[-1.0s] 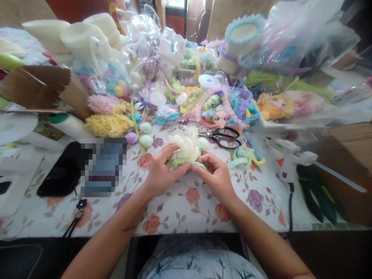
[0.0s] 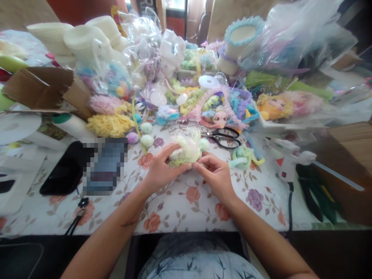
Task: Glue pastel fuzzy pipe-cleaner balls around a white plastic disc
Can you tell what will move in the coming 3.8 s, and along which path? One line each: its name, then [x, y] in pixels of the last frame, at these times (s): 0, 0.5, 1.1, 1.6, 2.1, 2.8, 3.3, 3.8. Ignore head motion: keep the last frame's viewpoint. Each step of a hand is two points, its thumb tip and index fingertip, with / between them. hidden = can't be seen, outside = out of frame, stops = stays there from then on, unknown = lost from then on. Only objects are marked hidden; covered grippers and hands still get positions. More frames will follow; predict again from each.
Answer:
pale green ruffled craft piece with white bow: [187, 150] [187, 151] [188, 150] [188, 150] [188, 151] [179, 145] [183, 149] [183, 148]
left hand: [189, 163]/[184, 148] [192, 162]/[184, 147] [188, 165]/[185, 147] [187, 164]/[185, 147] [190, 165]/[186, 150] [180, 154]/[179, 142] [186, 160]/[183, 148] [185, 158]/[182, 146]
right hand: [194, 163]/[198, 169] [195, 162]/[199, 168] [196, 163]/[199, 166] [195, 162]/[200, 165] [195, 164]/[198, 166] [192, 159]/[199, 154] [199, 160]/[200, 158] [195, 160]/[200, 159]

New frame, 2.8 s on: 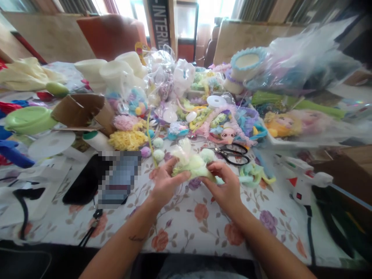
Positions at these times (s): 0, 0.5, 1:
left hand: [191, 171]/[189, 159] [196, 177]/[192, 164] [195, 175]/[191, 162]

